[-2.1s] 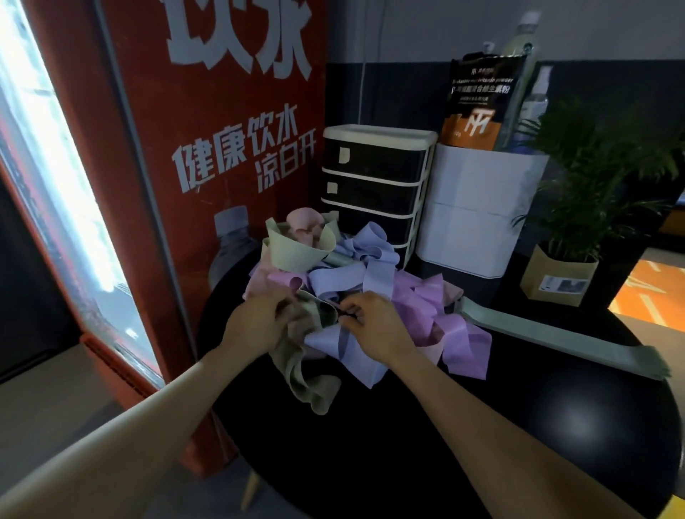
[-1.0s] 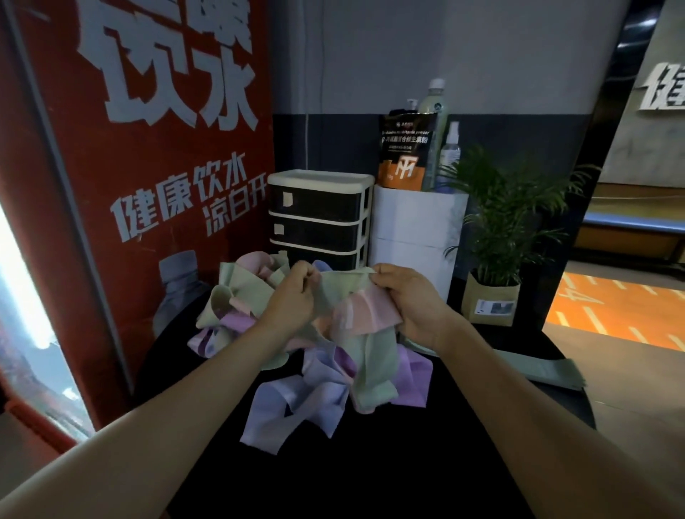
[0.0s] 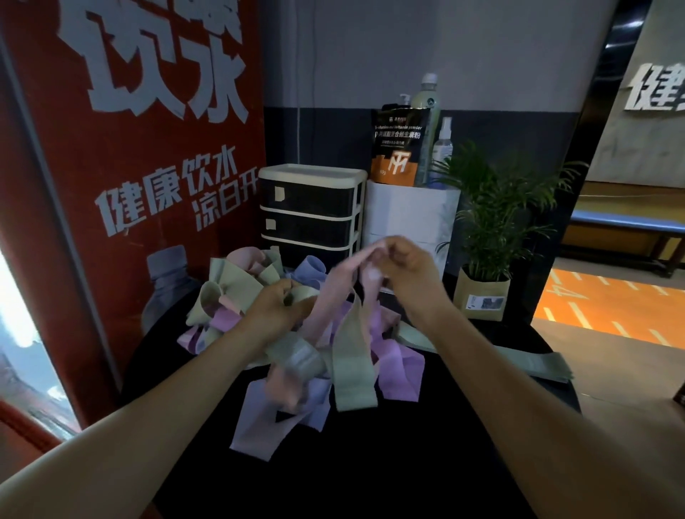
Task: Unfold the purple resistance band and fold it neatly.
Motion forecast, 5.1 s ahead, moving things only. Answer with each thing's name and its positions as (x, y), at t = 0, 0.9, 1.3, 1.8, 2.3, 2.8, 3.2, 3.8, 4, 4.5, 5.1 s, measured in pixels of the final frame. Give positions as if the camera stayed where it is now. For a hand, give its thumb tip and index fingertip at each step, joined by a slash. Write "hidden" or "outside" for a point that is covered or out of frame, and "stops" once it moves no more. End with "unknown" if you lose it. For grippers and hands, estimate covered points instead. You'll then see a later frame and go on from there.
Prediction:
light green resistance band: (334, 348) (283, 319) (290, 315) (272, 257) (290, 256) (304, 274) (297, 305) (383, 312) (402, 319) (380, 310) (379, 323)
pink resistance band: (340, 294) (326, 346) (345, 304) (371, 305) (357, 354) (343, 424) stops
left hand: (320, 296)/(305, 304) (273, 291)/(262, 306) (249, 278)/(248, 289) (206, 200)/(205, 208) (279, 189)/(281, 196) (307, 180)/(313, 185) (310, 206)/(314, 207) (294, 301)/(294, 299) (309, 288)/(306, 292) (379, 274)/(374, 254) (326, 251)/(316, 270)
right hand: (374, 255)/(370, 256) (317, 350)/(317, 336) (344, 278)/(333, 279) (424, 267)/(416, 268) (336, 329)/(326, 297) (322, 315)/(327, 299) (347, 310)/(346, 292) (444, 247)/(434, 247) (433, 258)/(425, 261) (417, 235)/(409, 240) (404, 269)/(409, 301)

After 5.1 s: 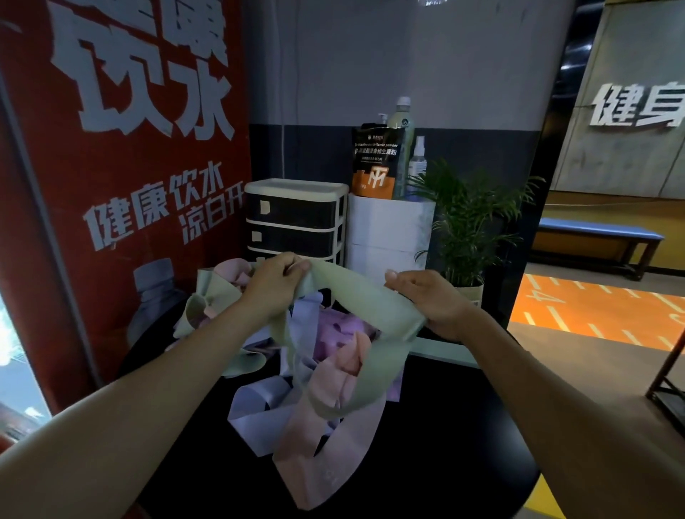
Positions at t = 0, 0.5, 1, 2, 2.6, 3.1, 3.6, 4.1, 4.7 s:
light green resistance band: (359, 326) (346, 320) (350, 340) (450, 291) (471, 272) (458, 312) (455, 337) stops
left hand: (308, 260)/(299, 278) (273, 318)/(272, 316) (286, 307)/(285, 309) (441, 262)/(429, 241) (432, 219)/(430, 211) (386, 293)/(385, 290) (380, 332)/(379, 327) (387, 346)/(382, 322) (384, 347)/(382, 320)
right hand: (379, 275)/(386, 305) (410, 290)/(406, 293) (443, 314)/(433, 300) (433, 216)/(436, 224) (458, 328)/(463, 324) (500, 335)/(500, 342) (501, 337)/(492, 342) (474, 348)/(472, 331) (447, 355)/(448, 339)

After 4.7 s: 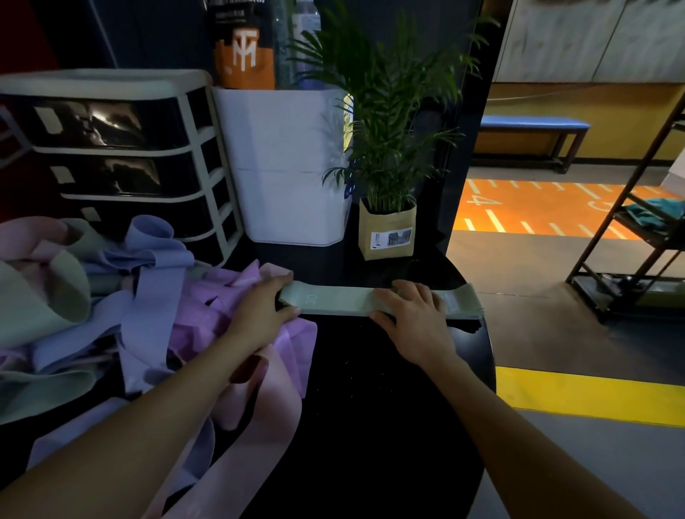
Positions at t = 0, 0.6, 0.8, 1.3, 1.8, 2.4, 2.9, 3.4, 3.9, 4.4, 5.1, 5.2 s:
light green resistance band: (369, 301) (350, 319) stops
light green resistance band: (45, 294) (45, 294) (45, 294) (50, 281) (104, 242) (153, 248) (161, 240) (201, 304) (220, 316) (242, 271) (331, 198) (328, 211)
left hand: (294, 308)/(290, 272) (247, 275)/(254, 263) (153, 277)/(161, 261) (4, 305)/(18, 289) (27, 262)/(30, 233) outside outside (26, 287)/(21, 284) (65, 293)/(60, 286) (195, 174)/(178, 134) (284, 81)/(288, 60) (276, 100)/(276, 79)
right hand: (373, 308)/(375, 286) (287, 280)/(289, 260) (208, 274)/(207, 259) (40, 316)/(48, 323) (43, 220)/(23, 223) (130, 183)/(161, 186) (292, 253)/(295, 244) (301, 262)/(295, 257) (299, 237)/(276, 241) (233, 114)/(219, 65) (336, 258)/(336, 239) (363, 283)/(356, 269)

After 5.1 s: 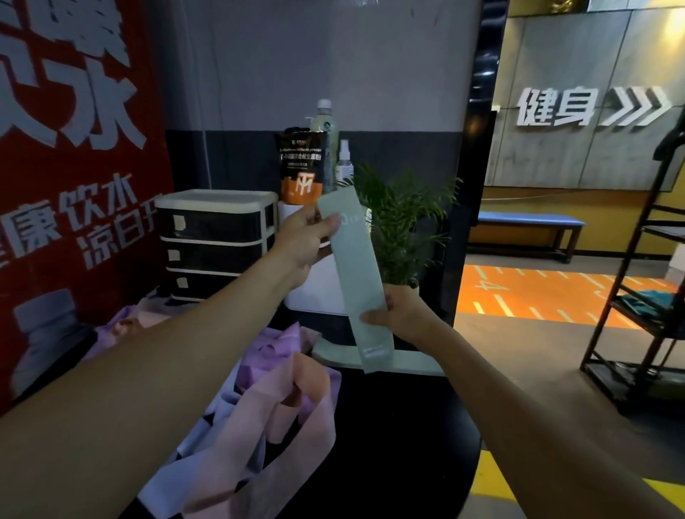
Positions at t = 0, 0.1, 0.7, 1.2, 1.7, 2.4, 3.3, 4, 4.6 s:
light green resistance band: (359, 278) (358, 286) (385, 326) (386, 350) (381, 350) (383, 353) (378, 363) stops
light green resistance band: (140, 408) (140, 408) (140, 408) (140, 408) (140, 408) (140, 408) (140, 408) (152, 394) (190, 322)
purple resistance band: (129, 372) (129, 372) (129, 372) (129, 372) (129, 372) (129, 372) (129, 372) (129, 372) (185, 377)
left hand: (338, 217)/(341, 207) (331, 224)/(332, 214) (313, 302)/(313, 302) (312, 339)/(312, 333) (317, 361)/(318, 337) (315, 358)/(315, 336) (183, 364)/(190, 339) (113, 376)/(119, 371) (181, 272)/(182, 269)
right hand: (360, 317)/(360, 305) (378, 337)/(373, 328) (458, 338)/(451, 333) (457, 350)/(453, 340) (384, 366)/(384, 346) (396, 367)/(387, 353) (245, 352)/(239, 340) (178, 382)/(176, 372) (223, 311)/(217, 306)

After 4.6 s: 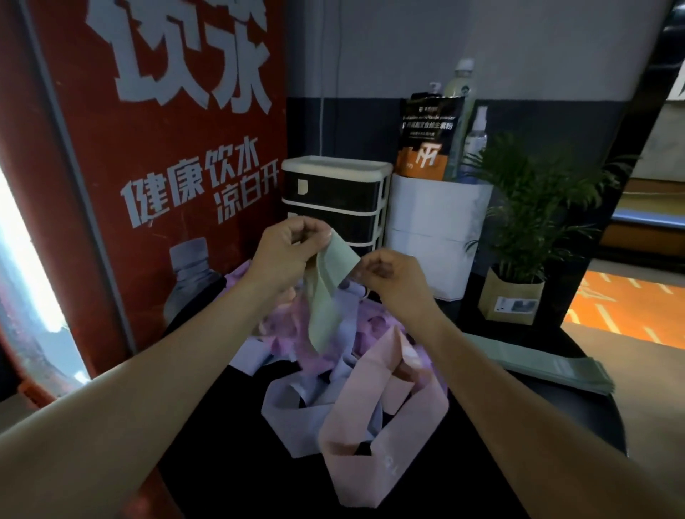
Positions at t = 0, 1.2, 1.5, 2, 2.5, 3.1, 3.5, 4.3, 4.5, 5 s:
light green resistance band: (326, 284) (332, 295) (335, 311) (315, 298) (329, 293) (390, 254) (399, 276) (467, 313) (492, 332) (497, 355)
purple resistance band: (321, 334) (369, 324) (381, 333) (391, 383) stops
left hand: (327, 234)/(332, 231) (308, 249)/(311, 246) (354, 249)/(349, 242) (314, 225)/(317, 221) (328, 186)/(331, 200) (313, 281)/(313, 290) (345, 288)/(351, 300) (395, 294)/(390, 290) (414, 303)/(417, 289) (428, 321)/(425, 310)
right hand: (357, 277)/(356, 272) (397, 235)/(390, 226) (379, 241)/(372, 237) (333, 281)/(341, 285) (334, 215)/(334, 217) (467, 188)/(457, 179) (508, 243)/(497, 234) (592, 323)/(580, 316) (618, 344)/(603, 334) (611, 366)/(597, 361)

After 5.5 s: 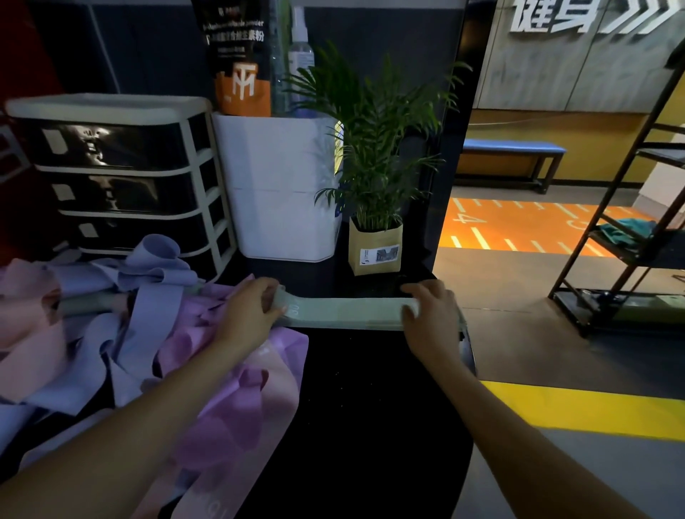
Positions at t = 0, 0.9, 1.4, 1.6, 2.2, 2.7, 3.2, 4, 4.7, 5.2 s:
light green resistance band: (359, 312) (358, 313) (381, 312) stops
light green resistance band: (91, 305) (91, 305) (91, 305) (90, 304) (86, 303) (49, 245) (135, 201) (262, 266) (235, 304) (211, 302)
peach-pink resistance band: (30, 337) (30, 337) (30, 337) (30, 337) outside outside outside hidden hidden hidden
left hand: (281, 308)/(280, 286) (281, 310)/(281, 288) (185, 277)/(190, 263) (77, 280)/(83, 268) outside outside (51, 297)/(62, 281) (208, 263)/(192, 254) (148, 212)/(150, 240) (99, 252)/(96, 258)
right hand: (406, 306)/(404, 283) (379, 323)/(371, 305) (252, 281)/(243, 263) (163, 277)/(156, 258) (98, 297)/(97, 295) (65, 216)/(62, 216) (192, 117)/(188, 122) (286, 159)/(286, 180) (275, 292)/(293, 292) (294, 277)/(292, 283)

